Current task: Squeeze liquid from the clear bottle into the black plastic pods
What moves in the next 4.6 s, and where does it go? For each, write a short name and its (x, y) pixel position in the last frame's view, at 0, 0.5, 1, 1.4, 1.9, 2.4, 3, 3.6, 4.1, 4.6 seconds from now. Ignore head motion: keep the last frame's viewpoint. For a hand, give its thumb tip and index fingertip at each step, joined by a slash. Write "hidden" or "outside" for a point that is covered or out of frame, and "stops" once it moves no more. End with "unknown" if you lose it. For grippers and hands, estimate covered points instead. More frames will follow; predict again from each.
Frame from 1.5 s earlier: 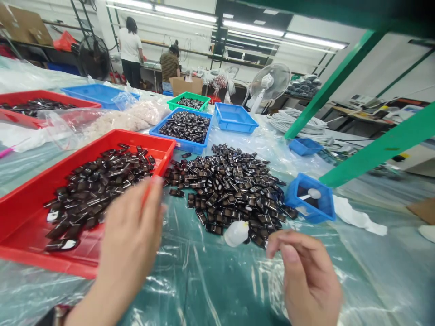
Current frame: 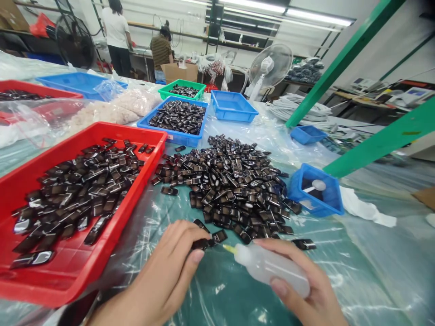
clear squeeze bottle with yellow nozzle: (271, 268) (271, 279) (273, 284) (272, 284) (272, 284) (271, 285) (272, 284) (243, 236) stops
black plastic pod: (202, 244) (204, 255) (207, 270) (207, 271) (206, 270) (208, 272) (207, 272) (185, 234) (186, 237) (199, 257)
left hand: (196, 249)/(213, 243) (203, 261)/(216, 243) (211, 279)/(221, 259) (211, 280)/(220, 261) (209, 278)/(219, 257) (210, 280)/(221, 254) (211, 281)/(220, 259) (183, 236)/(200, 232) (182, 239)/(199, 233) (197, 266)/(213, 249)
right hand: (270, 271)/(257, 247) (267, 283)/(255, 254) (269, 293)/(258, 260) (268, 290)/(256, 261) (270, 295)/(255, 260) (269, 296)/(254, 261) (269, 293)/(259, 260) (240, 240)/(241, 224) (214, 256)/(208, 243) (213, 258)/(212, 260)

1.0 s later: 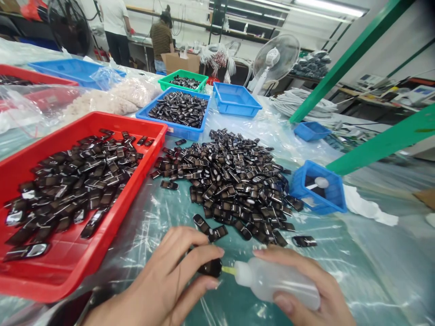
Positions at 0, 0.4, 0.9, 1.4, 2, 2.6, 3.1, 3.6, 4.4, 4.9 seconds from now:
clear squeeze bottle with yellow nozzle: (276, 283) (275, 282) (276, 283) (276, 284) (276, 282) (245, 233) stops
black plastic pod: (209, 267) (208, 269) (207, 266) (209, 268) (208, 268) (186, 230) (187, 232) (200, 254) (168, 234) hidden
black plastic pod: (169, 185) (169, 185) (169, 185) (169, 185) (169, 185) (169, 185) (169, 185) (169, 185) (169, 185) (179, 195)
left hand: (213, 276)/(223, 256) (212, 278)/(222, 258) (210, 275)/(221, 254) (211, 277)/(222, 251) (212, 278)/(221, 256) (183, 232)/(201, 228) (183, 235)/(200, 229) (198, 264)/(215, 246) (164, 237)/(169, 198) (170, 203)/(182, 185)
right hand: (272, 291)/(260, 257) (271, 288)/(259, 258) (273, 293)/(257, 257) (273, 295)/(257, 258) (271, 291)/(261, 257) (241, 237)/(242, 220) (214, 252)/(208, 238) (215, 255)/(213, 257) (230, 310)/(218, 286) (282, 241)/(297, 224)

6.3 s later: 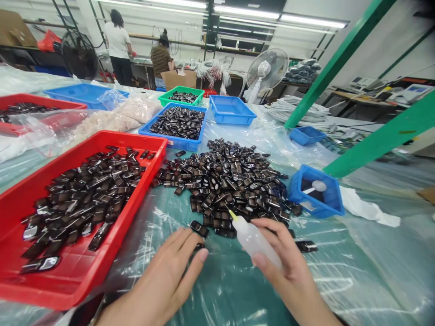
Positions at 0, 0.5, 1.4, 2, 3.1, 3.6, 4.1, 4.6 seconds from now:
clear squeeze bottle with yellow nozzle: (257, 244) (271, 271) (271, 278) (272, 280) (274, 273) (273, 271) (264, 244) (232, 238)
black plastic pod: (199, 247) (193, 248) (205, 275) (209, 280) (209, 260) (209, 260) (188, 231) (183, 229)
left hand: (204, 249)/(207, 256) (192, 254)/(203, 237) (213, 294)/(219, 259) (216, 297)/(222, 262) (200, 267)/(216, 245) (200, 268)/(215, 248) (186, 240)/(194, 223) (183, 233)/(192, 220)
right hand: (252, 246)/(253, 223) (275, 277)/(257, 252) (279, 284)/(258, 259) (277, 286)/(259, 264) (269, 287)/(258, 253) (265, 281)/(257, 252) (263, 249)/(253, 227) (230, 243)/(231, 229)

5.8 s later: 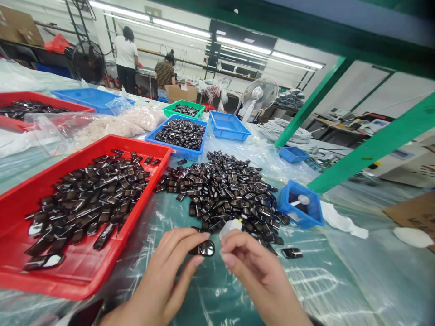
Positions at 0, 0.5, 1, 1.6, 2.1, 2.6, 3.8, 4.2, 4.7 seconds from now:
clear squeeze bottle with yellow nozzle: (230, 229) (230, 229) (230, 229) (235, 236) (240, 239) (239, 243) (262, 266) stops
black plastic pod: (202, 248) (211, 260) hidden hidden hidden hidden hidden hidden hidden
black plastic pod: (202, 232) (202, 232) (202, 232) (200, 236) (200, 252) (192, 246) (200, 253) (207, 269) (207, 273)
left hand: (194, 255)/(209, 239) (199, 265)/(216, 252) (184, 232)/(197, 213) (202, 236)/(204, 237) (206, 235)/(211, 250) (205, 240)/(201, 257) (211, 261)/(215, 248) (222, 282)/(223, 261) (222, 285)/(224, 262)
right hand: (223, 251)/(219, 255) (222, 259)/(221, 256) (266, 230)/(268, 226) (235, 242)/(236, 227) (239, 246)/(241, 230) (239, 252)/(240, 233) (262, 267)/(250, 253) (266, 269)/(250, 259) (266, 268)/(252, 259)

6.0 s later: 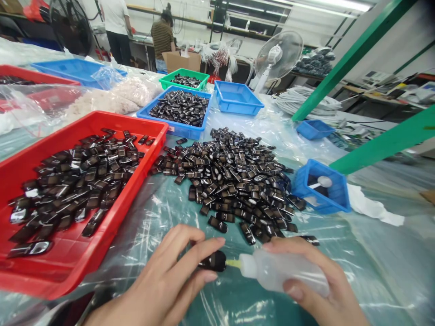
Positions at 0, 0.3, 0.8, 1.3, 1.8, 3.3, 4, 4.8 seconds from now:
clear squeeze bottle with yellow nozzle: (283, 273) (283, 272) (281, 259) (245, 220) (239, 220) (239, 220) (246, 218) (275, 237)
black plastic pod: (211, 261) (211, 262) (203, 245) (178, 218) (165, 222) (198, 264) hidden hidden
black plastic pod: (217, 224) (217, 224) (217, 224) (217, 224) (217, 224) (217, 224) (217, 223) (201, 239)
left hand: (207, 269)/(224, 241) (208, 270)/(224, 243) (196, 249)/(214, 229) (179, 225)/(190, 206) (165, 229)/(178, 206) (197, 277)/(219, 250) (223, 233)/(218, 222) (210, 239)/(204, 246)
right hand: (284, 275)/(267, 252) (285, 272)/(265, 252) (286, 254)/(267, 239) (242, 229)/(246, 209) (229, 251)/(230, 256) (210, 268)/(213, 261) (238, 224)/(244, 210) (278, 230)/(263, 217)

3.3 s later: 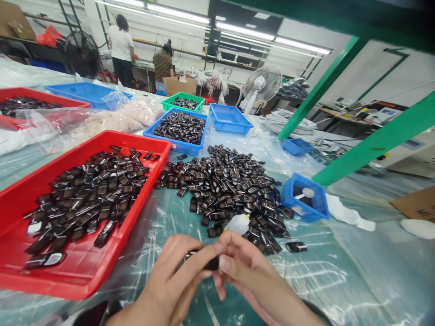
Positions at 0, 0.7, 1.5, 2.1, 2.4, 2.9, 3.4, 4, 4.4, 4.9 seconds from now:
clear squeeze bottle with yellow nozzle: (237, 225) (242, 225) (266, 238) (270, 248) (280, 250) (275, 252) (274, 259) (273, 259) (273, 260) (271, 256)
black plastic pod: (215, 232) (218, 232) (205, 246) (208, 244) (206, 244) (208, 249) (216, 261) (218, 265) (217, 265) (218, 259)
left hand: (205, 273)/(222, 248) (224, 240)/(218, 231) (212, 245)/(207, 252) (213, 244)/(214, 253) (209, 246)/(211, 242) (211, 252)/(219, 249) (221, 267)/(230, 245) (221, 276)/(230, 256) (221, 270)/(230, 257) (213, 266)/(227, 243)
right hand: (217, 260)/(218, 259) (236, 231)/(240, 218) (267, 232)/(256, 223) (265, 252)/(257, 234) (279, 247)/(269, 239) (273, 247)/(265, 242) (275, 256)/(263, 251) (276, 259)/(263, 252) (275, 258)/(263, 253) (276, 259)/(262, 248)

